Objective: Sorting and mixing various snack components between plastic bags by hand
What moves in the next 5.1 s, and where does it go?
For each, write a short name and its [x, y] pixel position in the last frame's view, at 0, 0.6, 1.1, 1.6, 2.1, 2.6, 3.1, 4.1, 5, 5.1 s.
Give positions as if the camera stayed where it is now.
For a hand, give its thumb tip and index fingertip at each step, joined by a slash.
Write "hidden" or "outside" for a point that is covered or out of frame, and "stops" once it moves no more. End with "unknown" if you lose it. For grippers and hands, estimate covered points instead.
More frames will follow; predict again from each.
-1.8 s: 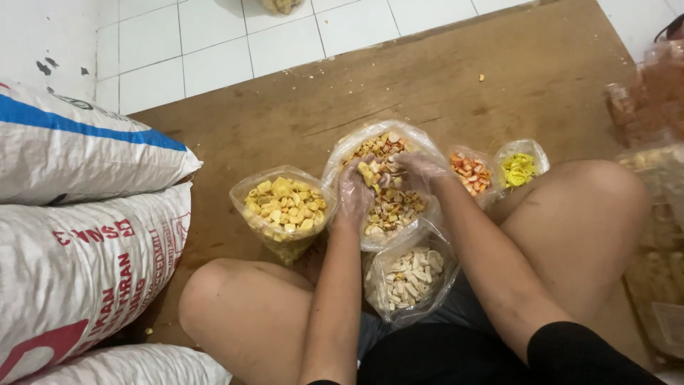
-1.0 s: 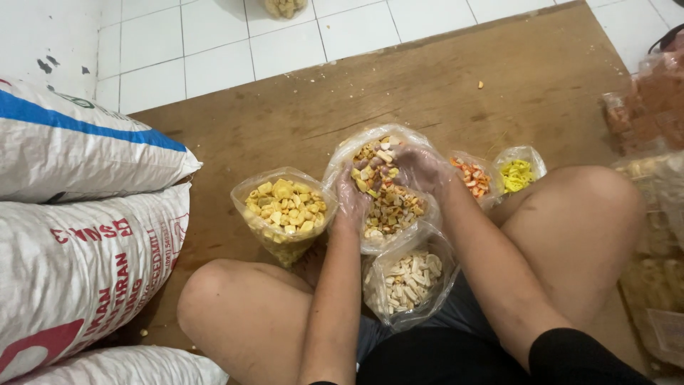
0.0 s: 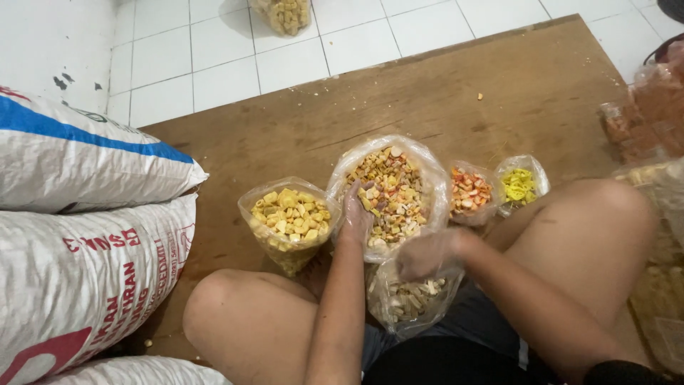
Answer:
handful of mostly yellow snack chunks: [370, 198] [369, 200] [368, 201] [370, 198] [372, 198] [372, 200] [373, 191] [376, 167] [378, 174] [379, 175]
left hand: [353, 180]/[369, 185] [353, 187]/[364, 192] [356, 180]/[366, 185] [356, 178]/[370, 185] [356, 179]/[372, 186] [356, 181]/[372, 188] [356, 204]/[377, 186] [364, 152]/[376, 147] [375, 150]/[382, 152] [378, 151]/[384, 153]
right hand: [409, 279]/[406, 285] [399, 170]/[383, 167] [392, 189]/[378, 180] [419, 170]/[413, 159] [478, 157]/[480, 150] [432, 148]/[421, 128] [358, 215]/[343, 200] [380, 176]/[378, 155] [381, 163]/[379, 156] [379, 167]/[377, 162]

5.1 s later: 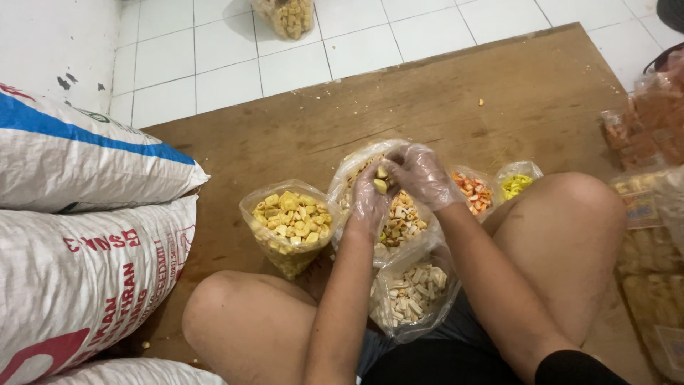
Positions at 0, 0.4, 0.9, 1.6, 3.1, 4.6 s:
handful of mostly yellow snack chunks: [381, 181] [386, 185] [372, 170] [386, 172] [371, 161] [371, 162]
left hand: [379, 156]/[385, 159] [388, 160]/[389, 164] [358, 156]/[378, 145] [377, 149]/[395, 142] [360, 156]/[369, 136] [359, 155]/[368, 136]
right hand: [380, 172]/[378, 167] [384, 177]/[384, 170] [399, 230]/[399, 224] [401, 177]/[395, 163] [383, 173]/[375, 160] [420, 145]/[401, 148]

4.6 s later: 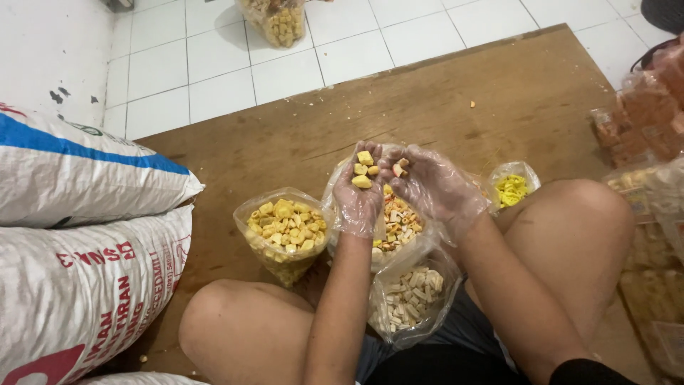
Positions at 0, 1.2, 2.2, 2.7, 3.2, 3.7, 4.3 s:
left hand: [353, 162]/[361, 143] [359, 161]/[372, 144] [340, 157]/[359, 155] [299, 188]/[289, 204] [290, 167]/[291, 186] [348, 169]/[363, 173] [385, 243]/[375, 210]
right hand: [412, 152]/[392, 155] [464, 160]/[476, 162] [379, 182]/[382, 176] [393, 186]/[389, 185] [360, 239]/[355, 231] [367, 195]/[368, 181] [389, 239]/[385, 207]

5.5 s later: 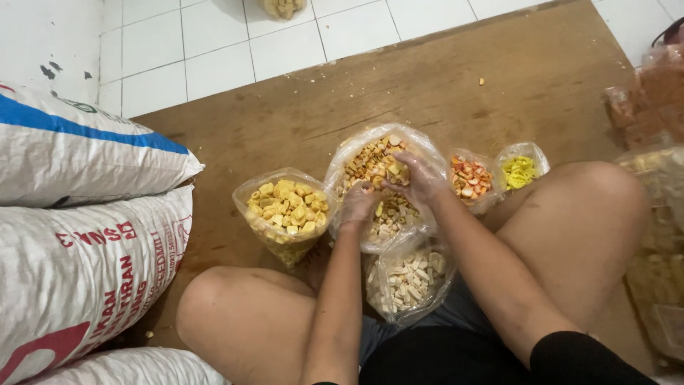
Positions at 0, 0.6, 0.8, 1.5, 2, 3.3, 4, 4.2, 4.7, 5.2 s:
handful of small mixed snack pieces: [374, 184] [375, 175] hidden hidden hidden hidden [362, 170] [364, 173] [369, 179] [355, 174]
small bunch of white snack sticks: [398, 171] [396, 165] [393, 170] [389, 176] [386, 174] [379, 172] [379, 165] [382, 165] [386, 160] [396, 143]
left hand: [393, 195]/[381, 192] [368, 174]/[367, 173] [389, 176]/[382, 170] [375, 172]/[376, 173] [378, 171]/[374, 168] [379, 170]/[375, 168] [376, 170]/[370, 163] [370, 169]/[366, 163] [367, 167]/[364, 165] [375, 156]/[374, 156]
right hand: [394, 154]/[396, 155] [405, 158]/[392, 148] [405, 163]/[394, 155] [398, 179]/[395, 162] [384, 172]/[383, 163] [378, 173]/[381, 168] [380, 178]/[378, 161] [377, 177]/[377, 162] [385, 168]/[383, 152] [387, 151]/[388, 135]

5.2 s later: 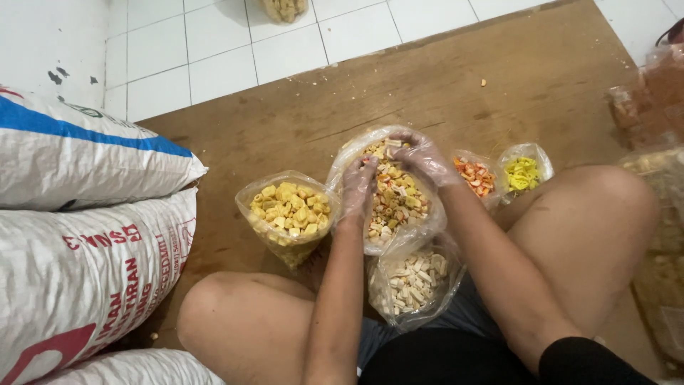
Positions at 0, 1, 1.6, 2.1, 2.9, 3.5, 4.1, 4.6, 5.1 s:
handful of small mixed snack pieces: [355, 176] [310, 159] [319, 158] [374, 190] [370, 177] [366, 166] [351, 146] [369, 148] [366, 151]
small bunch of white snack sticks: [395, 144] [380, 133] [384, 134] [423, 120] [438, 128] hidden hidden hidden hidden
left hand: [375, 158]/[374, 158] [269, 146]/[304, 134] [282, 143]/[314, 135] [368, 163]/[379, 179] [374, 190]/[380, 198] [344, 146]/[366, 144] [304, 136]/[340, 117] [319, 137]/[362, 114] [338, 143]/[369, 130]
right hand: [387, 153]/[388, 137] [378, 144]/[377, 125] [384, 143]/[383, 123] [415, 134]/[415, 107] [444, 134]/[438, 126] [401, 260]/[390, 258] [421, 130]/[404, 123] [381, 153]/[382, 126] [364, 169]/[362, 149]

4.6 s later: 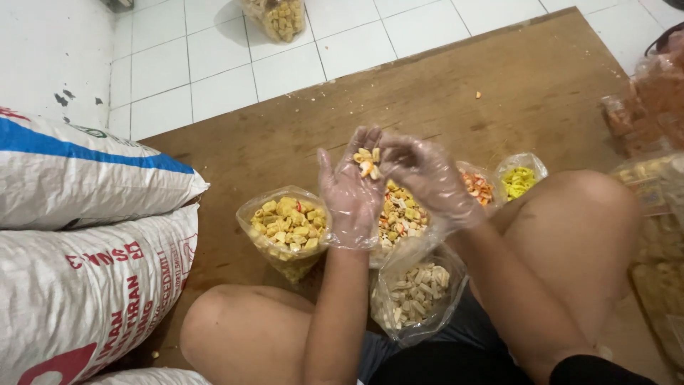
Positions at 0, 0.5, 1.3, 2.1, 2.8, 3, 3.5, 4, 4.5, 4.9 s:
left hand: [318, 153]/[360, 130] [337, 159]/[367, 145] [336, 157]/[368, 141] [328, 184]/[332, 196] [382, 184]/[381, 189] [402, 192]/[402, 209] [393, 216]/[368, 213] [393, 223]/[359, 214] [386, 224]/[365, 211] [393, 229]/[371, 213]
right hand: [379, 168]/[379, 142] [363, 184]/[360, 164] [425, 130]/[420, 129] [425, 164]/[430, 154] [386, 231]/[390, 191] [394, 222]/[398, 205] [392, 227]/[406, 215] [384, 226]/[412, 202] [384, 196]/[397, 201] [383, 210]/[393, 200]

